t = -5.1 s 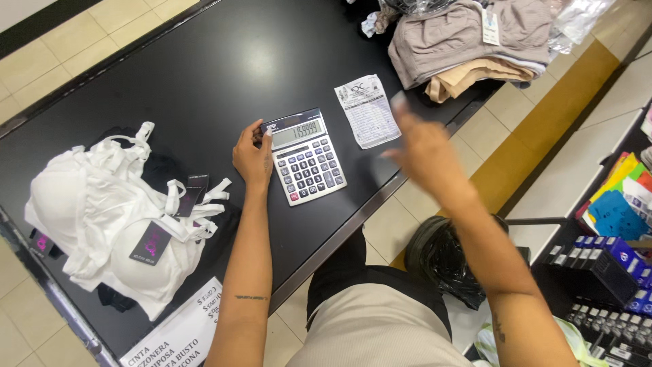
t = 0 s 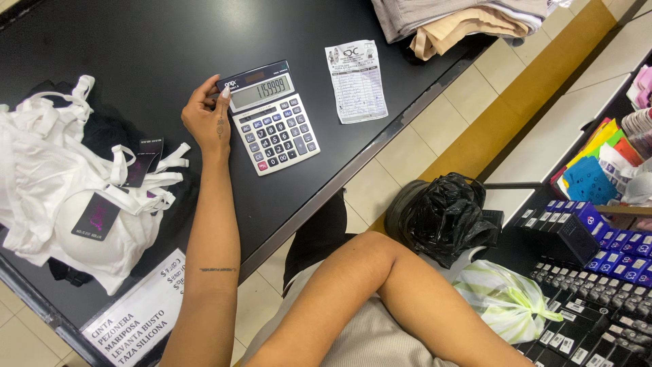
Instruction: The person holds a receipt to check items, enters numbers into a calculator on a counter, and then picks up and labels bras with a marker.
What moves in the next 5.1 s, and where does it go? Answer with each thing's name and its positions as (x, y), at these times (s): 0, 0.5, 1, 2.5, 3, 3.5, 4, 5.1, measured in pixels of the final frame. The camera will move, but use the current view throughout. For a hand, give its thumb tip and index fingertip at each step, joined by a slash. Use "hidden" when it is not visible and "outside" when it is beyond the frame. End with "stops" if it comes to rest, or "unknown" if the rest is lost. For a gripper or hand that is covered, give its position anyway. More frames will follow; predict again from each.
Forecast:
stack of white and black bras: (73, 194) (73, 194) (73, 194) (73, 194) (86, 193) (161, 215) (153, 220) (142, 237)
left hand: (229, 87)/(216, 72) (230, 84)/(218, 70) (231, 84)/(222, 70) (219, 112)/(214, 92) (11, 147)/outside (90, 245)/(53, 253) (155, 260)/(125, 228) (137, 265)/(114, 233)

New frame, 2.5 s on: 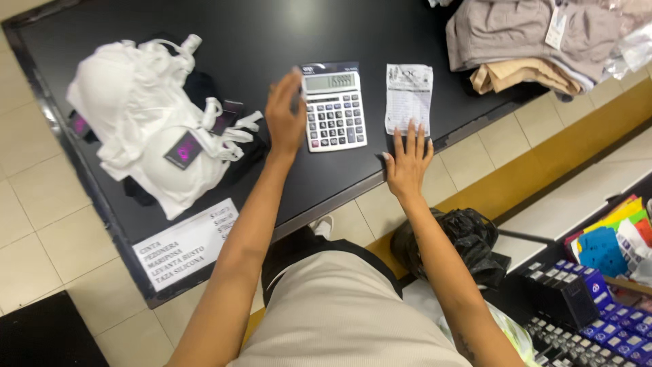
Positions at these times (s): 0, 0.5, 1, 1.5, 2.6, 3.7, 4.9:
stack of white and black bras: (155, 127) (168, 130) (216, 167) (211, 169) (202, 180) stops
left hand: (299, 91)/(301, 74) (142, 76)/(121, 44) (161, 172)/(128, 172) (209, 200)/(195, 166) (194, 200)/(184, 167) (207, 166)/(179, 148) (313, 66)/(310, 71)
right hand: (384, 155)/(395, 126) (362, 174)/(388, 154) (295, 201)/(298, 186) (277, 182)/(290, 166) (485, 244)/(460, 256) (631, 118)/outside outside/(636, 154)

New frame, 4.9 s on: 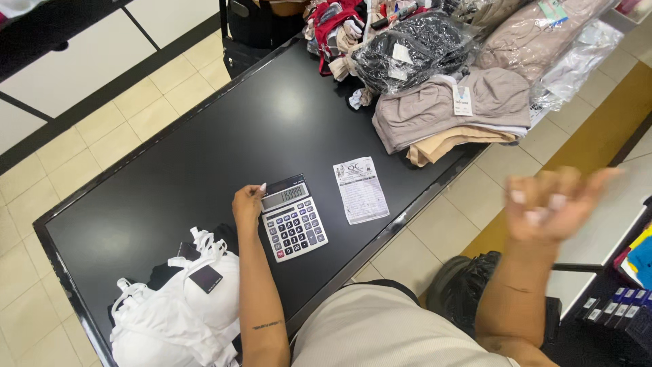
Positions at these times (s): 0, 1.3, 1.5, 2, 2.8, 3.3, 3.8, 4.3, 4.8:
silver desktop calculator: (291, 218) (349, 182) (348, 181) (342, 175) (335, 178) stops
left hand: (264, 185)/(264, 188) (322, 151)/(323, 154) (319, 150)/(321, 154) (315, 144)/(316, 148) (311, 146)/(311, 150) (312, 159)/(300, 150) (320, 257)/(309, 263) (278, 293)/(263, 267) (165, 308)/(135, 293)
right hand: (575, 183)/(551, 210) (354, 245)/(353, 225) (353, 247)/(353, 223) (352, 246)/(353, 221) (349, 243)/(356, 217) (350, 240)/(357, 217) (349, 239)/(355, 216) (350, 236)/(355, 215) (353, 232)/(355, 213)

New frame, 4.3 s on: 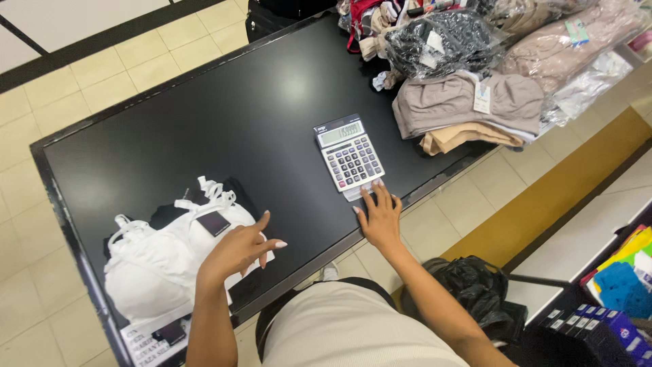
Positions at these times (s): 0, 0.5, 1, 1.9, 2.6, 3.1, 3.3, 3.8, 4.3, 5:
stack of white and black bras: (181, 260) (181, 260) (181, 260) (181, 260) (181, 260) (181, 260) (190, 259) (209, 243) (260, 214) (266, 200)
left hand: (283, 250)/(268, 225) (168, 247)/(140, 227) (166, 243)/(160, 230) (162, 240)/(157, 231) (163, 240)/(158, 230) (174, 230)/(164, 226) (172, 230)/(164, 224) (190, 224)/(182, 215) (238, 197)/(228, 191) (245, 182)/(234, 179)
right hand: (354, 212)/(362, 192) (359, 207)/(363, 190) (526, 258)/(480, 272) (448, 291)/(440, 275) outside (323, 348)/(310, 344) (308, 347)/(293, 350) (335, 273)/(323, 274) (346, 243)/(337, 245) (383, 198)/(389, 181)

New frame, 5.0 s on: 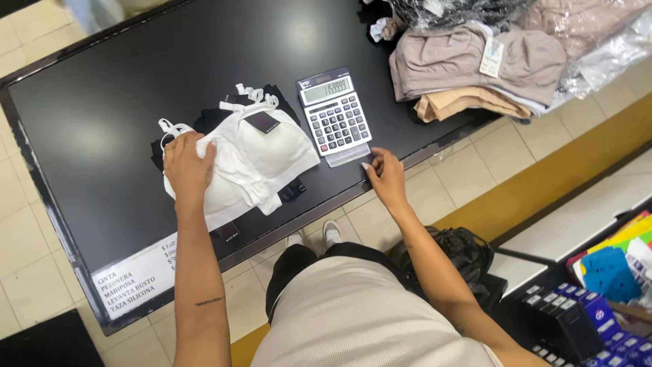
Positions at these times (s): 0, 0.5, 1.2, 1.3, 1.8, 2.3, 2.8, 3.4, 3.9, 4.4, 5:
left hand: (215, 141)/(204, 138) (212, 143)/(202, 138) (213, 143)/(203, 139) (212, 143)/(203, 139) (214, 149)/(202, 142) (170, 163)/(159, 157) (172, 165)/(163, 157) (172, 163)/(164, 157) (177, 164)/(167, 156) (173, 162)/(164, 154) (163, 161)/(150, 152)
right hand: (364, 168)/(372, 150) (352, 160)/(352, 136) (355, 156)/(362, 127) (363, 153)/(371, 128) (372, 155)/(378, 138) (487, 195)/(461, 205) (368, 254)/(360, 265) unknown

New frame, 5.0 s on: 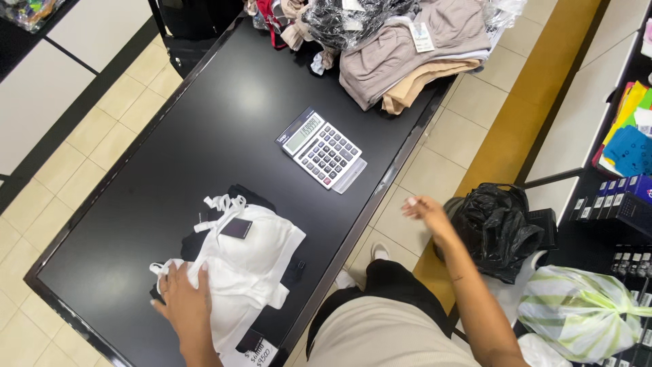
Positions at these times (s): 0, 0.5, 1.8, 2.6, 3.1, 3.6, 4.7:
gray marker with black cap: hidden hidden hidden (402, 196) (395, 248) (309, 234) (199, 242)
left hand: (203, 271)/(186, 269) (267, 236)/(263, 232) (320, 217)/(318, 214) (397, 228)/(389, 244) (380, 269)/(370, 299) (317, 257)/(317, 260) (208, 246)/(222, 257)
right hand: (412, 207)/(405, 208) (431, 72)/(424, 73) outside (392, 199)/(398, 207) (383, 251)/(387, 257) (357, 219)/(363, 199) (359, 187)/(354, 163)

